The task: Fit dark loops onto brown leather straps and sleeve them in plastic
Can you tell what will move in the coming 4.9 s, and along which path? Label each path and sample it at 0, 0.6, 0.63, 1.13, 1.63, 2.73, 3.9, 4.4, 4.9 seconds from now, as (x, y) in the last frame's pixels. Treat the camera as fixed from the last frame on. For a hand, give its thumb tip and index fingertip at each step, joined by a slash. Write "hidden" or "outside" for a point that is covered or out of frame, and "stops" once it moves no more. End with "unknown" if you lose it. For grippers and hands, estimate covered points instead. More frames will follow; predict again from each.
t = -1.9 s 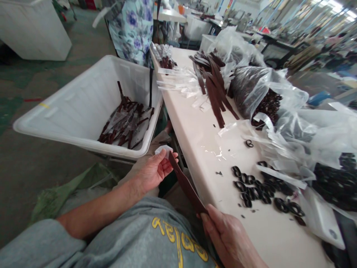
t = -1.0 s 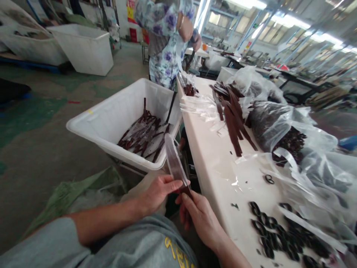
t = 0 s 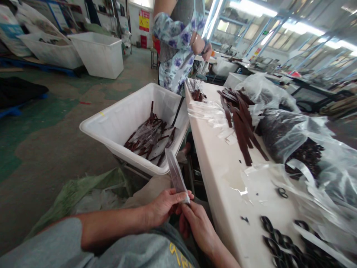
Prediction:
brown leather strap: (187, 207) (189, 223) (189, 222) (197, 221) (235, 251) (228, 228) outside hidden outside
clear plastic sleeve: (177, 175) (179, 190) (179, 190) (192, 193) (223, 226) (225, 221) outside hidden hidden
left hand: (183, 186)/(186, 188) (174, 173)/(178, 175) (175, 174)/(178, 175) (196, 193)/(200, 190) (203, 177)/(202, 173) (214, 182)/(208, 179) (245, 199)/(241, 193) (273, 251)/(280, 267) (274, 251)/(272, 256)
right hand: (180, 202)/(178, 216) (182, 214)/(179, 228) (182, 214)/(180, 229) (193, 208)/(186, 219) outside (236, 265)/outside outside outside (269, 256)/(266, 244)

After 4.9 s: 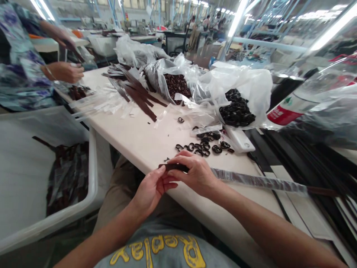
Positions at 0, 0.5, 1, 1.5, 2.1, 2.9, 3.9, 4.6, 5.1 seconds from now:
brown leather strap: (251, 181) (254, 181) (254, 175) (246, 184) (262, 190) (260, 189) (246, 194) hidden hidden
clear plastic sleeve: (257, 182) (267, 182) (268, 176) (254, 184) (272, 190) (269, 189) (256, 193) hidden hidden
black oval loop: (179, 147) (179, 147) (179, 147) (179, 147) (179, 147) (179, 137) (182, 130) (186, 130) (186, 130)
left hand: (167, 167)/(172, 169) (171, 174)/(180, 182) (173, 181)/(175, 176) (171, 178)/(175, 178) (177, 150)/(176, 150) (178, 137)/(179, 137) (183, 128)/(185, 128) (180, 91)/(182, 87) (179, 95)/(179, 84)
right hand: (171, 171)/(167, 166) (174, 180)/(172, 180) (176, 177)/(176, 182) (177, 181)/(174, 179) (174, 194)/(177, 196) (170, 194)/(173, 191) (165, 201)/(169, 196) unknown

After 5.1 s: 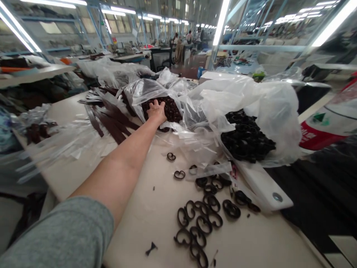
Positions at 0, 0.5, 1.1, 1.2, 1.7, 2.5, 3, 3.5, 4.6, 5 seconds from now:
handful of small brown loops: (159, 109) (167, 124) (152, 164) stops
small brown loop: hidden hidden hidden (136, 178) (126, 175) (105, 236) outside outside outside outside
left hand: (166, 118)/(164, 104) (167, 131)/(171, 125) (147, 158)/(150, 146) (136, 156)/(142, 145) (124, 176)/(126, 170) (105, 228)/(112, 210) outside outside outside outside

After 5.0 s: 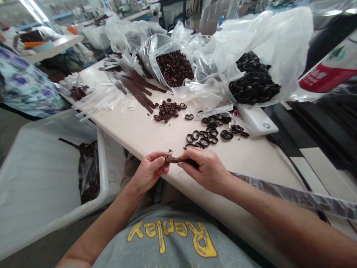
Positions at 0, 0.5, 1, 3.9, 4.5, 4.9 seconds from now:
brown leather strap: (276, 191) (282, 195) (275, 196) hidden (258, 136) (218, 173)
clear plastic sleeve: (293, 196) (301, 199) (296, 202) (194, 48) (245, 142) (234, 169)
left hand: (165, 158)/(168, 155) (174, 167)/(177, 159) (166, 167)/(169, 159) (206, 183)/(212, 154) (170, 193)/(172, 192) (182, 190)/(182, 191)
right hand: (182, 163)/(179, 165) (179, 166)/(179, 169) (176, 168)/(182, 171) unknown

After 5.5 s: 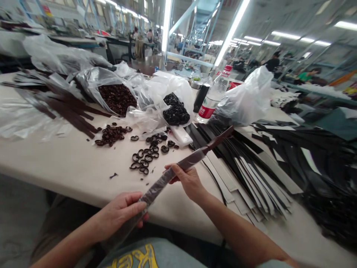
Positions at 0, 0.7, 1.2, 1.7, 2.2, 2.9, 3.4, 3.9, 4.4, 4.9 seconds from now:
brown leather strap: (159, 186) (162, 188) (168, 179) (185, 168) (207, 159) (173, 142) (173, 146) (175, 144) (173, 143) (179, 139)
clear plastic sleeve: (159, 186) (171, 180) (175, 174) (187, 166) (209, 158) (168, 146) (170, 149) (174, 146) (172, 144) (179, 139)
left hand: (150, 203)/(148, 211) (160, 194)/(157, 200) (148, 200)/(145, 204) (156, 183)/(160, 185) (154, 184)/(155, 192) (127, 182)/(122, 191) (115, 187)/(113, 196) (119, 184)/(119, 185) (118, 180)/(121, 181) (109, 141)/(110, 141)
right hand: (172, 165)/(165, 169) (164, 180)/(157, 181) (169, 170)/(165, 174) (171, 172)/(171, 170) (171, 207)/(169, 213) (113, 189)/(116, 182) (118, 192)/(118, 184) (121, 182)/(125, 184) (124, 174)/(129, 179) (139, 149)/(142, 152)

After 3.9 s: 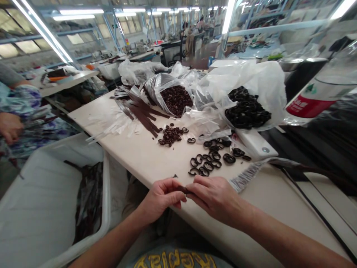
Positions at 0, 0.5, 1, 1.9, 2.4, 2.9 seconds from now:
brown leather strap: (262, 163) (256, 160) (271, 157) (282, 177) (288, 186) (284, 191)
clear plastic sleeve: (259, 165) (254, 161) (271, 157) (279, 178) (288, 186) (284, 191)
small brown loop: hidden hidden (169, 140) (185, 179) (177, 181) (175, 179)
left hand: (185, 195)/(183, 194) (182, 187)/(184, 188) (169, 143)/(169, 142) (186, 183)/(184, 173) (177, 182)/(173, 175) (175, 182)/(173, 175)
right hand: (188, 194)/(189, 195) (190, 185)/(192, 190) (204, 159)/(206, 162) (191, 181)/(192, 184) (186, 186)/(188, 181) (185, 189)/(187, 180)

